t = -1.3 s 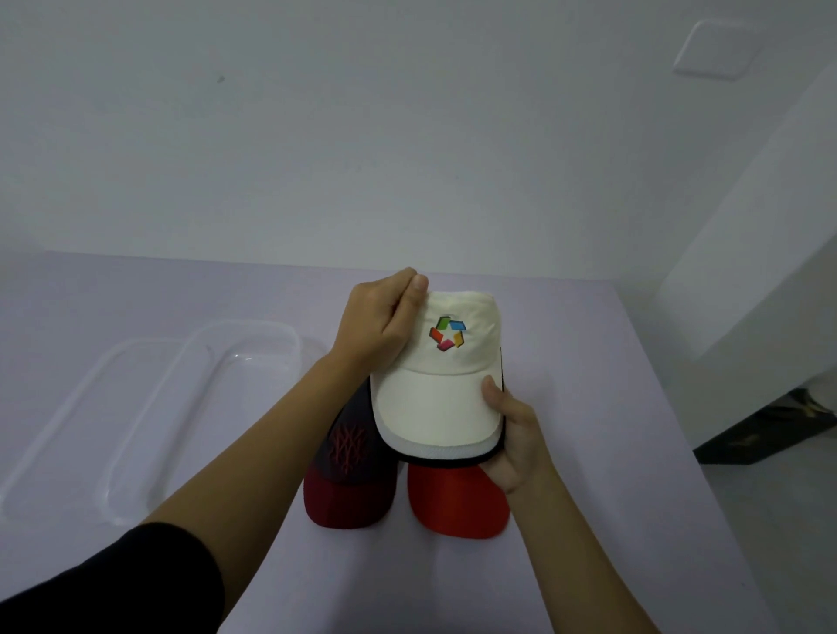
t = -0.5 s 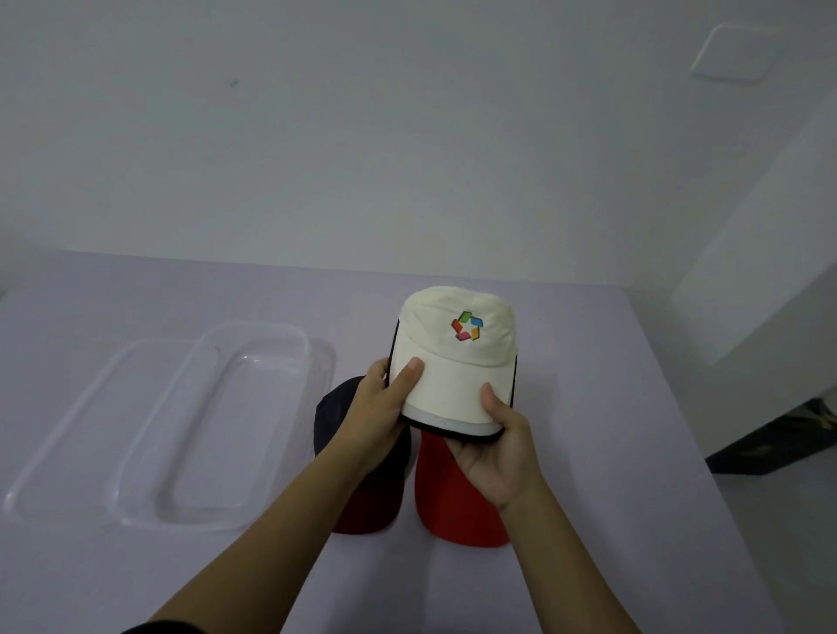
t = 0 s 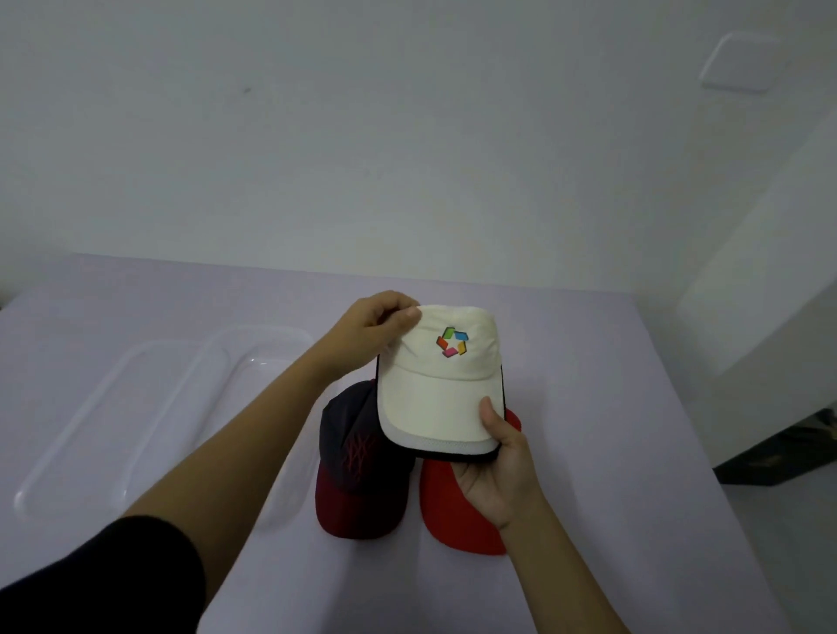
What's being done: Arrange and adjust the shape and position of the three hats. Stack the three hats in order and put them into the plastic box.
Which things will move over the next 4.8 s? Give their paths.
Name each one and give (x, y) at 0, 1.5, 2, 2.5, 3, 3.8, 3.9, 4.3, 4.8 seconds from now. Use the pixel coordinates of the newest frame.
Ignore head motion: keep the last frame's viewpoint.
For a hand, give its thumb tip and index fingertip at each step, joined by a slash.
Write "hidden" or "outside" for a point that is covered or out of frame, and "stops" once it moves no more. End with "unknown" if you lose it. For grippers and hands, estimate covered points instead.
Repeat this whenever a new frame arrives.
white cap with colorful star logo: (442, 379) (409, 300) (394, 339) stops
red cap with black patch: (464, 490) (464, 490) (464, 490) (464, 490) (475, 478) (473, 471) stops
left hand: (414, 307)/(419, 321) (387, 313)/(395, 312) (380, 345)/(375, 356) (374, 332)/(359, 333) (444, 400)/(443, 408) (403, 369)/(400, 347) (372, 388)/(367, 348) (359, 436)/(359, 406) (350, 443)/(367, 437)
right hand: (475, 404)/(446, 379) (426, 314)/(420, 310) (406, 354)/(415, 363) (418, 353)/(431, 350) (517, 418)/(512, 422) (498, 395)/(509, 373) (458, 396)/(468, 364) (376, 430)/(383, 391) (377, 439)/(373, 387)

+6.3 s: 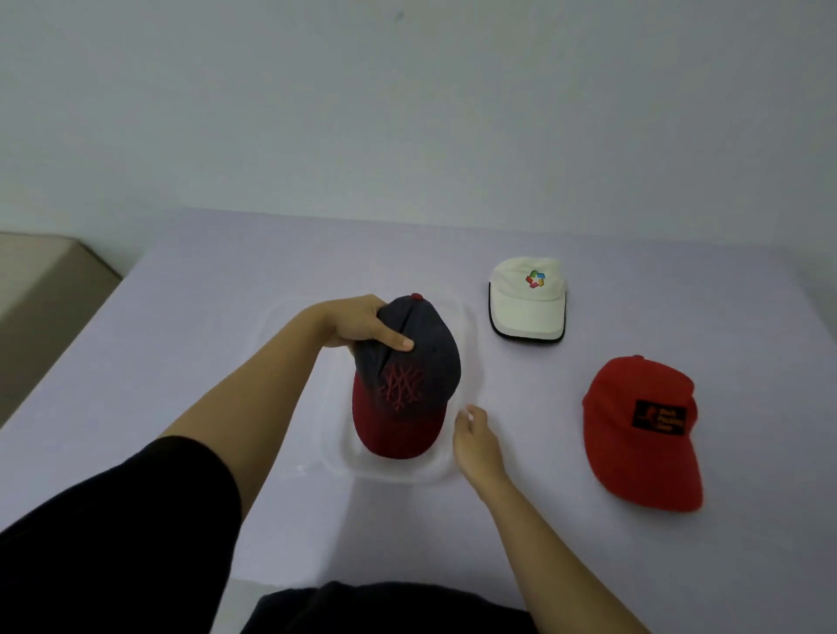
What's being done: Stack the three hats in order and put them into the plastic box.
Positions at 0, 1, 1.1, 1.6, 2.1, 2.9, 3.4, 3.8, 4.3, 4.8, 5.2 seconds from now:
navy cap with maroon brim: (404, 376) (397, 392) (397, 392) (397, 392) (397, 392) (397, 392) (397, 392) (396, 405) (392, 400) (390, 403) (395, 412)
red cap with black patch: (642, 431) (642, 431) (640, 430) (631, 454) (637, 435) (416, 392) (336, 316) (335, 293) (319, 237) (408, 338) (408, 351)
left hand: (409, 352)/(408, 342) (577, 341)/(545, 316) (612, 366)/(570, 342) (655, 415)/(641, 393) (643, 414)/(661, 397) (390, 358)/(419, 345) (310, 293)/(338, 276) (314, 270)/(338, 254) (294, 217)/(324, 201) (394, 333)/(404, 331) (383, 365)/(403, 368)
right hand: (463, 412)/(466, 405) (615, 384)/(627, 357) (651, 392)/(686, 366) (671, 445)/(664, 406) (675, 426)/(663, 380) (424, 378)/(424, 334) (410, 386)/(441, 338) (402, 391)/(422, 349) (400, 392)/(406, 374) (403, 404)/(408, 384) (409, 395)/(418, 379)

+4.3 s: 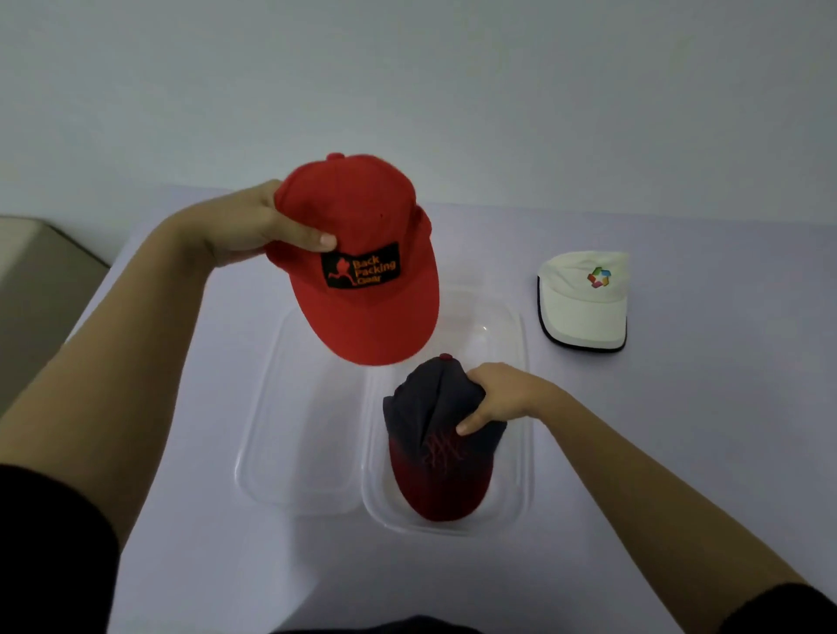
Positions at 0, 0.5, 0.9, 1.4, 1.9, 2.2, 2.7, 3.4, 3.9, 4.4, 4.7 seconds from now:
white cap with colorful star logo: (585, 299) (585, 299) (585, 299) (585, 299) (585, 299) (589, 300) (590, 294) (589, 254) (470, 235) (428, 252) (431, 261)
navy cap with maroon brim: (443, 438) (446, 448) (448, 452) (448, 450) (456, 452) stops
red cap with black patch: (358, 259) (458, 362) (454, 373) (468, 362) (468, 362) (468, 362) (468, 362) (468, 362) (468, 362) (468, 362) (439, 366)
left hand: (335, 246)/(364, 211) (448, 364)/(458, 360) (430, 395)/(453, 398) (465, 391)/(450, 339) (558, 275)/(536, 246) (586, 283)/(553, 248) (579, 285)/(560, 262) (562, 257)/(566, 254) (458, 230)/(458, 229) (420, 251)/(419, 239) (424, 260)/(420, 249)
right hand: (456, 434)/(457, 406) (468, 457)/(469, 429) (469, 439)/(474, 413) (463, 427)/(488, 364) (584, 325)/(614, 308) (595, 316)/(636, 322) (601, 311)/(631, 306) (610, 277)/(624, 249) (497, 266)/(525, 227) (454, 400)/(485, 339) (453, 428)/(456, 357)

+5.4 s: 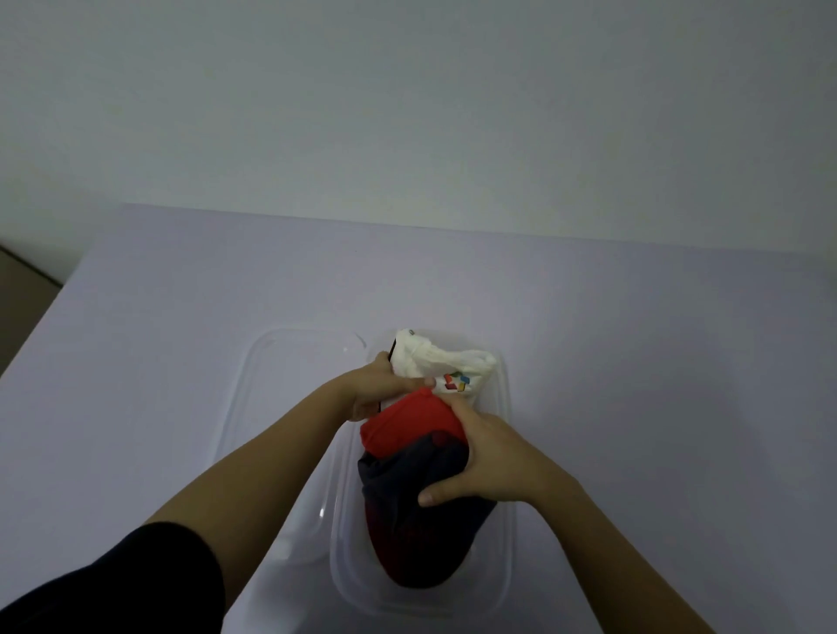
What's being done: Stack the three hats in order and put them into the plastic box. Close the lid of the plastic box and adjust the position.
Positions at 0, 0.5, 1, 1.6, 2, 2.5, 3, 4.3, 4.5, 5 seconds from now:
white cap with colorful star logo: (442, 373) (439, 378) (431, 358) stops
navy cap with maroon brim: (424, 507) (425, 507) (427, 490) stops
red cap with black patch: (411, 421) (412, 419) (422, 388) stops
clear plastic lid: (281, 446) (281, 446) (281, 446) (281, 446) (281, 446) (291, 441) (279, 436) (425, 462) stops
left hand: (435, 381)/(409, 369) (421, 362)/(408, 337) (389, 360)/(390, 342) (420, 427)/(394, 391) (268, 445)/(232, 429) (231, 446)/(206, 449) (227, 424)/(191, 418) (368, 400)/(353, 367) stops
right hand: (417, 502)/(422, 387) (419, 497)/(423, 391) (421, 452)/(448, 361) (446, 425)/(472, 389) (485, 471)/(514, 434) (491, 497)/(514, 443) (490, 496)/(511, 446) (494, 432)/(512, 402) stops

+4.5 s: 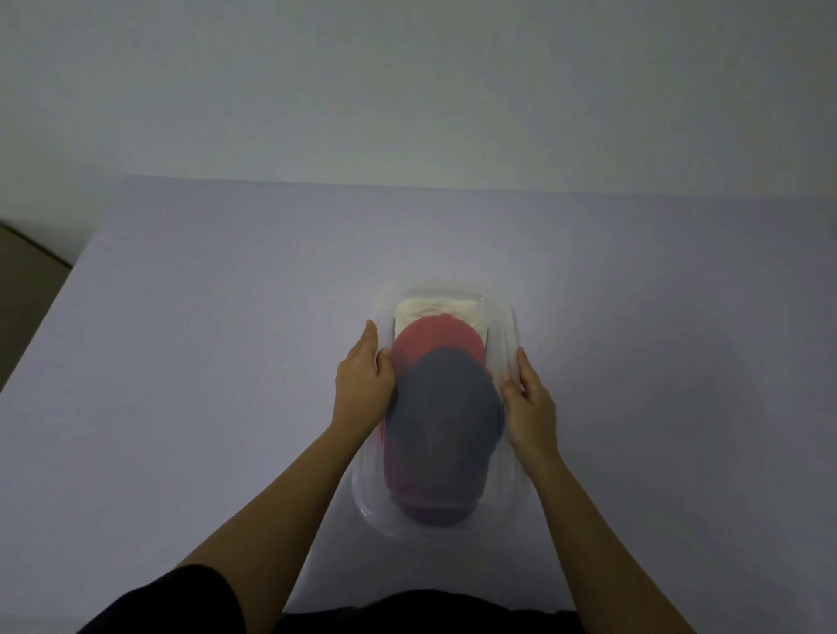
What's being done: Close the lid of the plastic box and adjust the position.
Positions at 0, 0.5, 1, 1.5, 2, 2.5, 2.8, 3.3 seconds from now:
white cap with colorful star logo: (442, 307) (442, 307) (442, 307) (442, 307) (442, 307) (445, 253) (452, 200) (455, 165)
navy cap with maroon brim: (442, 434) (442, 434) (442, 434) (442, 434) (442, 434) (447, 371) (451, 302) (456, 259)
red cap with black patch: (438, 333) (438, 333) (438, 333) (438, 333) (438, 333) (442, 279) (449, 222) (452, 185)
clear plastic box: (439, 414) (439, 414) (439, 414) (439, 414) (439, 414) (447, 353) (451, 289) (457, 247)
clear plastic lid: (438, 407) (439, 405) (439, 404) (442, 403) (439, 407) (446, 343) (452, 274) (458, 229)
left hand: (383, 347)/(366, 319) (387, 344)/(370, 316) (390, 347)/(371, 324) (394, 348)/(374, 315) (387, 368)/(356, 341) (396, 356)/(366, 343) (405, 289)/(379, 282) (415, 242)/(390, 240)
right hand: (504, 372)/(520, 348) (504, 369)/(522, 345) (500, 371)/(519, 349) (499, 369)/(519, 339) (503, 396)/(532, 370) (495, 369)/(527, 344) (495, 300)/(524, 282) (497, 251)/(523, 237)

